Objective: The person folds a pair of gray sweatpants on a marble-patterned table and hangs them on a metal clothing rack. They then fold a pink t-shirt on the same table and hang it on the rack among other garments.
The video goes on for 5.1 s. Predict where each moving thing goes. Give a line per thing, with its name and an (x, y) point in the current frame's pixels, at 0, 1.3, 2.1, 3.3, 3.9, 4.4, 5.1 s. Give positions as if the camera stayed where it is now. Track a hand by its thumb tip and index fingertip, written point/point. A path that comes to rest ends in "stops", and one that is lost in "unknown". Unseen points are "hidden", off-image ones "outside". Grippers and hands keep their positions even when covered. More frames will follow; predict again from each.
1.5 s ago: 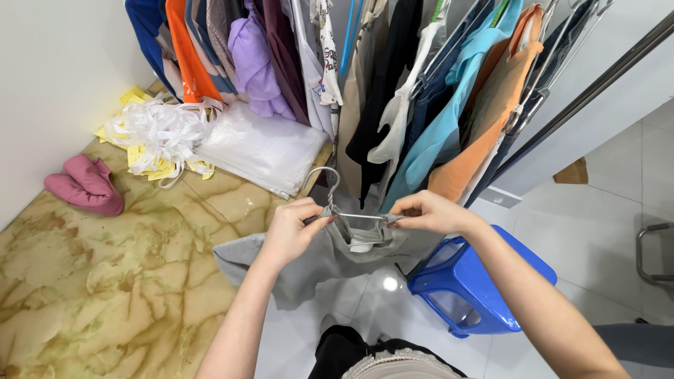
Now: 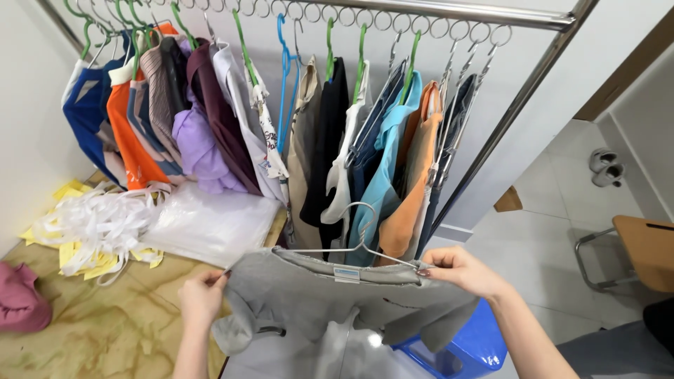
gray garment: (342, 305) (412, 295) (372, 239) (371, 191) (339, 177) (339, 177) hidden
metal wire hanger: (358, 247) (437, 231) (400, 157) (409, 87) hidden hidden hidden
turquoise shirt: (384, 163) (394, 132) (359, 140) (356, 123) (337, 134) (337, 134) hidden
left hand: (224, 277)/(226, 276) (385, 149)/(377, 159) (353, 137)/(345, 146) (361, 149)/(350, 150) (251, 202)/(252, 204) (181, 310)/(183, 315) outside
right hand: (420, 270)/(429, 281) (466, 300)/(454, 301) (393, 198)/(391, 200) (393, 128)/(406, 123) (262, 167)/(256, 161) (208, 264)/(201, 258) (46, 325)/(38, 305)

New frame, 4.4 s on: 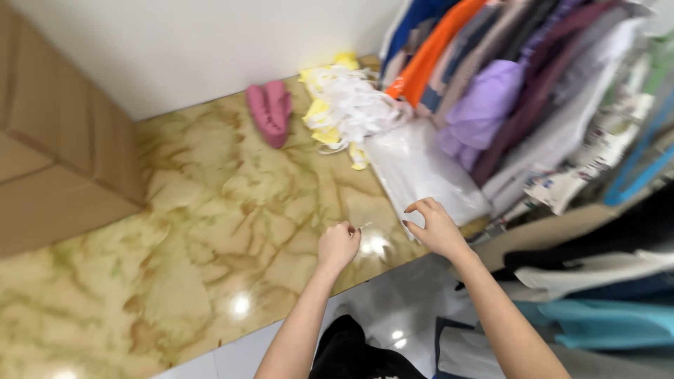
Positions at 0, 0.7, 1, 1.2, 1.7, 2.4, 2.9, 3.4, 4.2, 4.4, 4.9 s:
pink t-shirt: (271, 112) (271, 112) (267, 107) (272, 109) (261, 196) (262, 205) (251, 198) (267, 209) (230, 174) (228, 175) (239, 178)
left hand: (357, 232)/(353, 235) (254, 204)/(254, 204) (242, 204)/(245, 204) (236, 203)/(239, 204) (222, 186)/(227, 202) (213, 202)/(204, 207) (196, 235)/(172, 220) (199, 252)/(193, 233) (177, 217)/(162, 205) (182, 227)/(168, 219) (193, 199)/(187, 179)
right hand: (409, 225)/(408, 214) (279, 155)/(284, 137) (262, 139)/(267, 124) (271, 139)/(273, 119) (261, 208)/(260, 198) (291, 172)/(303, 154) (314, 180)/(321, 149) (328, 201)/(323, 178) (299, 173)/(297, 158) (295, 179)/(300, 166) (296, 159)/(293, 156)

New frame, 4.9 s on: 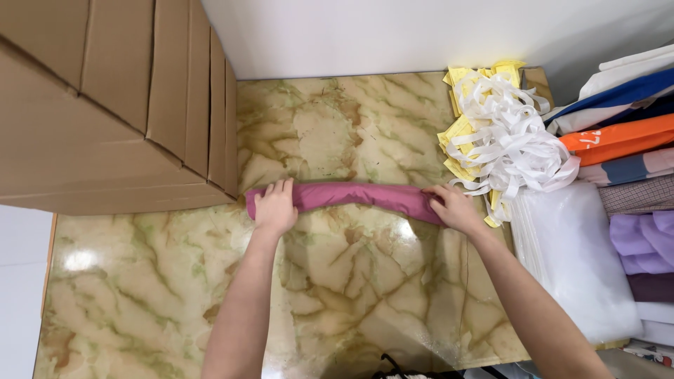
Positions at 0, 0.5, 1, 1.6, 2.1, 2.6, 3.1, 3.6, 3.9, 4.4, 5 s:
pink t-shirt: (348, 194) (354, 195) (353, 183) (356, 219) (355, 219) (352, 220) (350, 231) (361, 275) (369, 303) (367, 284) (365, 267)
left hand: (294, 209)/(291, 182) (292, 213)/(285, 194) (291, 214)/(288, 203) (293, 276)/(284, 266) (294, 234)/(292, 232) (270, 239)/(271, 242) (260, 253)/(262, 256) (267, 298)/(268, 299) (284, 331)/(277, 329) (277, 286)/(270, 263) (287, 244)/(284, 219)
right hand: (430, 200)/(424, 191) (431, 202)/(433, 198) (439, 164)/(441, 162) (446, 235)/(448, 233) (414, 232)/(418, 216) (430, 233)/(432, 232) (422, 229)/(427, 219) (445, 266)/(438, 262) (445, 296)/(452, 300) (446, 253)/(454, 216) (418, 221)/(416, 194)

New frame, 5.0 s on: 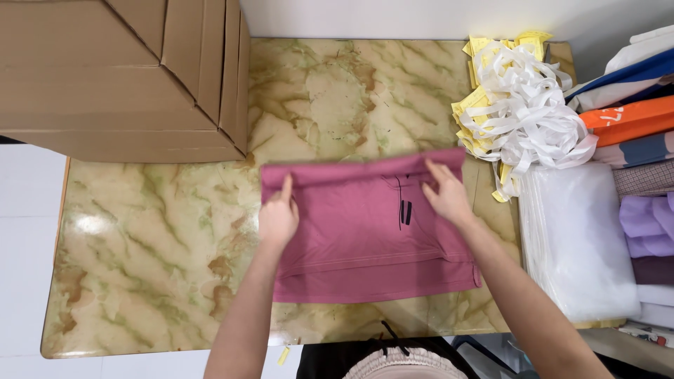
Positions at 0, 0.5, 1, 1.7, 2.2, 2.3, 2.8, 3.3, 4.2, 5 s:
pink t-shirt: (369, 230) (367, 207) (363, 203) (361, 171) (363, 142) (362, 141) (358, 152) (360, 177) (365, 196) (368, 267)
left hand: (293, 202)/(291, 177) (299, 187)/(302, 180) (301, 149)/(301, 132) (304, 122)/(305, 116) (298, 72)/(286, 35) (299, 67)/(286, 31) (311, 187)/(296, 165) (300, 266)/(279, 243) (266, 280)/(265, 275) outside
right hand: (425, 188)/(425, 162) (419, 178)/(413, 172) (404, 135)/(402, 123) (399, 110)/(398, 106) (402, 66)/(403, 36) (401, 64)/(401, 35) (410, 181)/(418, 157) (447, 251)/(464, 227) (472, 260)/(469, 255) (488, 371)/(483, 375)

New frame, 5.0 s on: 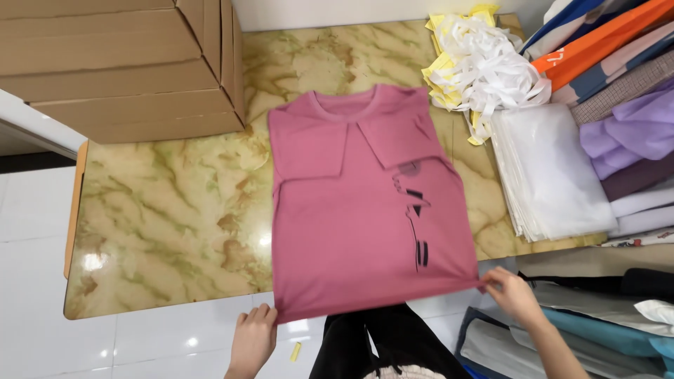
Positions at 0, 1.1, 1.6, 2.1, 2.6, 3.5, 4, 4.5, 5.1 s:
left hand: (270, 325)/(272, 322) (315, 250)/(294, 226) (352, 234)/(349, 200) (336, 209)/(338, 198) (206, 212)/(208, 210) (275, 191)/(258, 178) (336, 154)/(324, 137) (336, 166)/(328, 153) (335, 172)/(337, 163)
right hand: (486, 287)/(482, 292) (447, 225)/(458, 208) (402, 226)/(399, 207) (416, 200)/(415, 191) (527, 183)/(536, 180) (435, 173)/(443, 152) (398, 148)/(404, 129) (399, 160)/(403, 157) (428, 156)/(430, 152)

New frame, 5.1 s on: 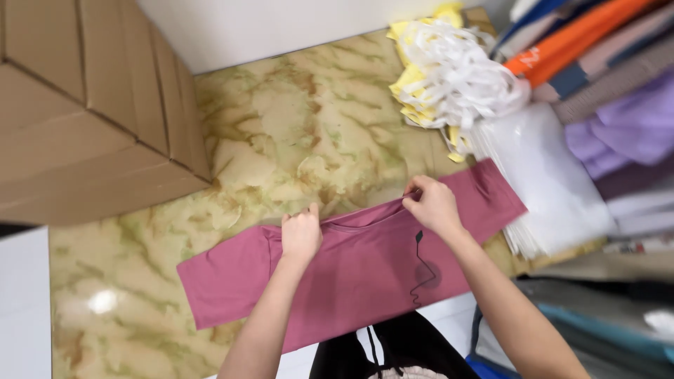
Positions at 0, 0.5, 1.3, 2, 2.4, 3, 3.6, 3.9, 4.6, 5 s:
pink t-shirt: (358, 268) (382, 320) outside outside outside outside outside outside outside outside
left hand: (312, 226)/(313, 215) (360, 262)/(361, 261) outside/(656, 365) outside outside outside outside outside outside outside
right hand: (406, 201)/(407, 195) (527, 321)/(530, 316) outside outside outside outside outside outside outside outside

